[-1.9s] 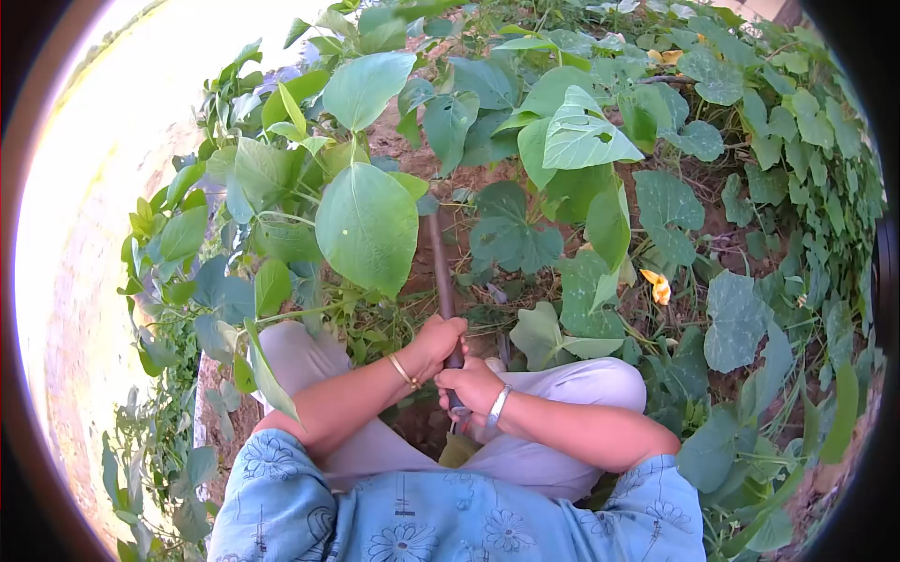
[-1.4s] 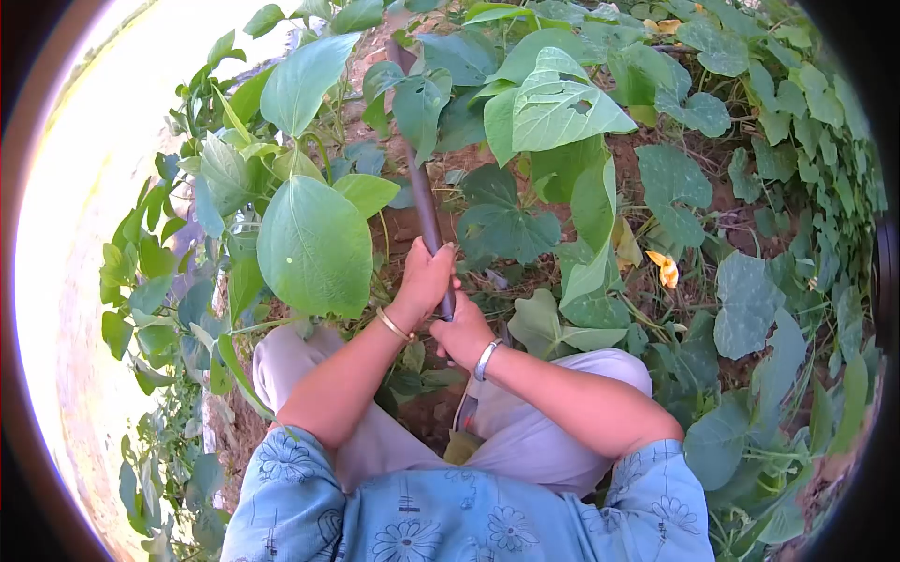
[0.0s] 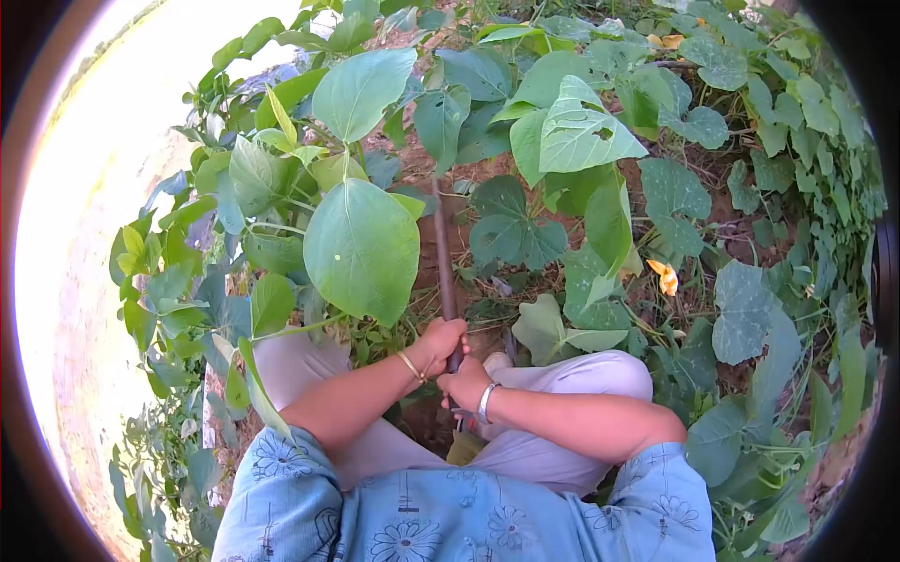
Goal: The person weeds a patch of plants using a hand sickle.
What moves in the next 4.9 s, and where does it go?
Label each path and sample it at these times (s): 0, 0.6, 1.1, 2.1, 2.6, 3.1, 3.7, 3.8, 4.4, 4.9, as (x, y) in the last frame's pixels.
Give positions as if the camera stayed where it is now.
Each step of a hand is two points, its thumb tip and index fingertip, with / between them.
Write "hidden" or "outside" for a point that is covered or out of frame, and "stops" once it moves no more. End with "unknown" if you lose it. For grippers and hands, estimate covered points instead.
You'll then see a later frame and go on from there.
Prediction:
hoe with dark brown handle: (446, 277) (435, 208) (441, 277) (436, 238) (442, 287) (444, 202) (439, 291) (438, 292) (436, 231) (434, 288)
left hand: (465, 327)/(463, 330) (463, 268)/(458, 267) (461, 320)/(460, 324) (461, 281)/(458, 284) (472, 329)/(468, 337) (469, 254)/(463, 253) (468, 336)/(465, 343) (469, 333)/(465, 341) (462, 277)/(460, 282) (465, 331)/(462, 336)
right hand: (437, 379)/(441, 379) (434, 349)/(436, 331) (440, 376)/(444, 373) (443, 336)/(449, 323) (440, 387)/(442, 385) (447, 325)/(450, 308) (437, 393)/(440, 390) (438, 394)/(442, 393) (447, 341)/(451, 329) (436, 389)/(438, 385)

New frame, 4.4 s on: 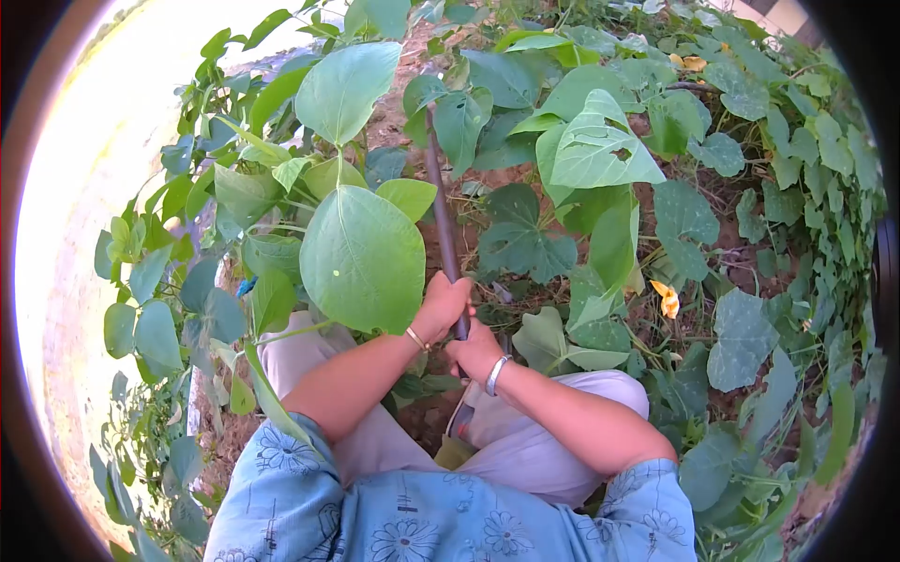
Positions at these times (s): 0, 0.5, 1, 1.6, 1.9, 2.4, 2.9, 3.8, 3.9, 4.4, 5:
hoe with dark brown handle: (446, 235) (440, 294) (458, 199) (427, 299) (450, 227) (440, 282) (450, 226) (452, 367) (444, 309) (434, 191) (442, 239)
left hand: (468, 283)/(465, 289) (466, 339)/(462, 344) (480, 271)/(472, 267) (456, 338)/(456, 346) (476, 309)/(471, 308) (461, 325)/(460, 330) (476, 318)/(471, 316) (466, 343)/(461, 347) (471, 329)/(465, 334) (472, 282)/(470, 282) (478, 310)/(471, 315)
right hand: (448, 348)/(453, 336) (433, 397)/(436, 393) (447, 343)/(458, 323) (431, 399)/(435, 400) (441, 389)/(444, 374) (438, 379)/(441, 375) (441, 389)/(442, 380) (434, 408)/(438, 405) (441, 396)/(443, 389) (451, 350)/(455, 331) (442, 386)/(444, 375)

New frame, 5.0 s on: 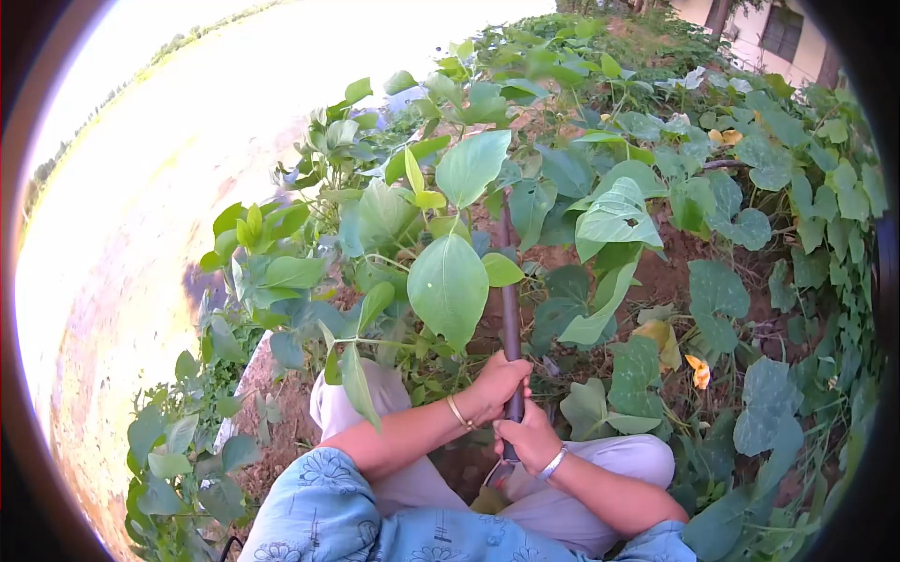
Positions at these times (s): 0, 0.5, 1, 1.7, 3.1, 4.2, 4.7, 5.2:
hoe with dark brown handle: (510, 306) (500, 336) (507, 347) (499, 363) (489, 361) (490, 367) (517, 274) (490, 359)
left hand: (533, 367)/(528, 371) (522, 373)/(519, 377) (528, 375)/(524, 379) (515, 389)/(514, 393) (504, 390)/(503, 394) (503, 398)/(501, 401) (532, 322)/(524, 321) (501, 399)/(499, 405)
right hand: (497, 424)/(500, 417) (493, 424)/(498, 415) (496, 431)/(500, 429) (492, 436)/(498, 433) (480, 455)/(487, 454) (470, 459)/(476, 463) (497, 400)/(504, 396) (471, 455)/(477, 455)

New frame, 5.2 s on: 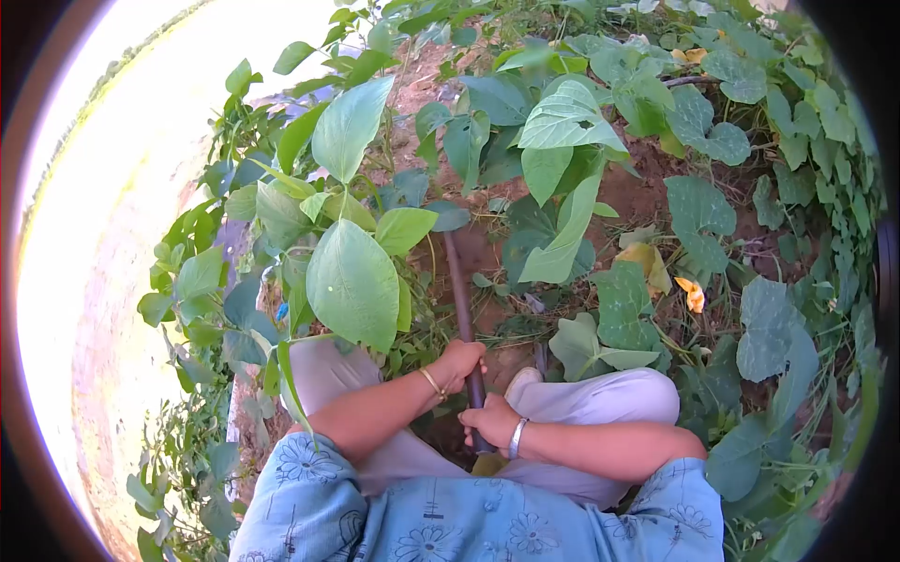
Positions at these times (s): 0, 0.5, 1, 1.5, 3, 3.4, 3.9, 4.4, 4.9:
hoe with dark brown handle: (463, 309) (467, 205) (447, 312) (468, 234) (465, 306) (466, 298) (470, 227) (450, 306) (458, 188)
left hand: (484, 350)/(482, 356) (495, 267)/(488, 261) (478, 349)/(475, 353) (494, 274)/(487, 274) (487, 337)/(485, 342) (486, 332)/(483, 336) (492, 273)/(487, 271) (477, 334)/(474, 336) (489, 262)/(482, 256)
right hand: (459, 417)/(465, 416) (473, 361)/(477, 344) (467, 418)/(475, 414) (471, 374)/(474, 354) (478, 402)/(484, 396) (462, 401)/(466, 395) (478, 354)/(482, 341) (462, 396)/(469, 394) (473, 348)/(477, 337)

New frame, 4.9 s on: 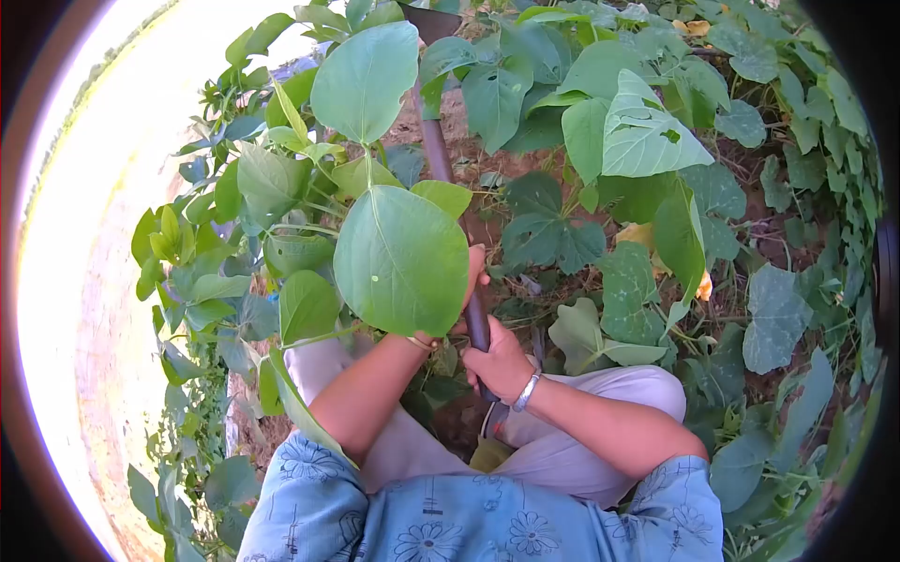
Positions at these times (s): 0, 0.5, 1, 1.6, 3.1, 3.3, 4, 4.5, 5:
hoe with dark brown handle: (440, 171) (474, 357) (454, 240) (465, 376) (453, 296) (440, 172) (462, 362) (451, 181) (449, 312)
left hand: (478, 255)/(471, 249) (476, 322)/(476, 329) (481, 285)/(473, 282) (475, 345)/(472, 348) (481, 318)/(476, 320) (479, 255)/(471, 251) (466, 328)/(465, 335) (480, 238)/(468, 232) (473, 340)/(473, 346)
right hand: (463, 353)/(467, 339) (468, 395)/(476, 392) (459, 389)/(460, 365) (455, 418)/(459, 413) (463, 405)/(458, 392) (467, 362)/(465, 343) (454, 403)/(454, 396) (461, 344)/(461, 325) (454, 411)/(455, 403)

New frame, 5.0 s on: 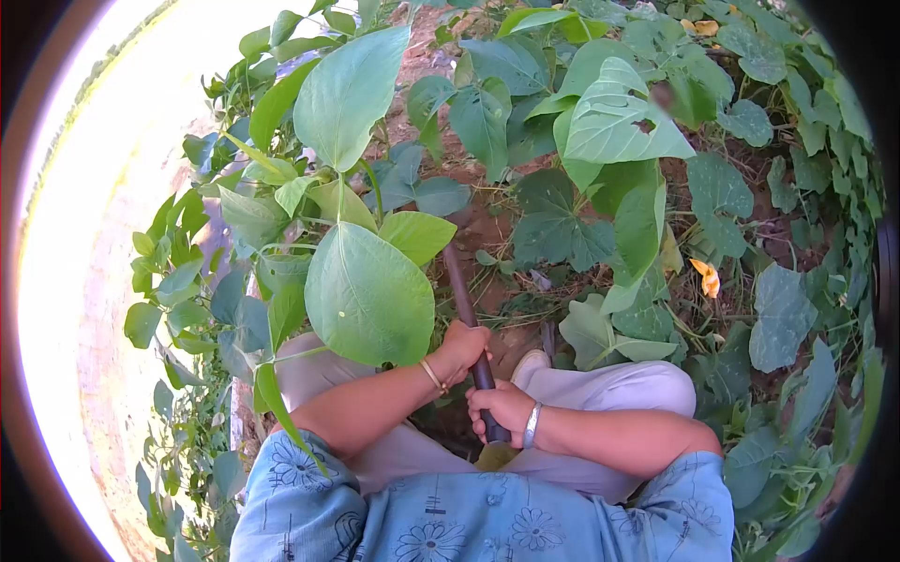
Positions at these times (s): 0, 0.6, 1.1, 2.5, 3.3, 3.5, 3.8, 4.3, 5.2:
hoe with dark brown handle: (464, 305) (468, 194) (470, 288) (486, 355) (463, 289) (460, 287) (480, 238) (464, 286) (472, 234)
left hand: (487, 334)/(487, 340) (498, 245)/(486, 237) (493, 334)/(491, 340) (491, 317)/(489, 322) (488, 319)/(486, 325) (487, 316)/(485, 319) (504, 276)/(497, 269) (490, 318)/(487, 322) (492, 272)/(487, 271)
right hand: (469, 405)/(469, 396) (480, 350)/(474, 333) (471, 402)/(473, 401) (476, 390)/(481, 395) (474, 387)/(480, 389) (472, 382)/(477, 385) (486, 379)/(483, 363) (477, 385)/(482, 387) (478, 357)/(477, 350)

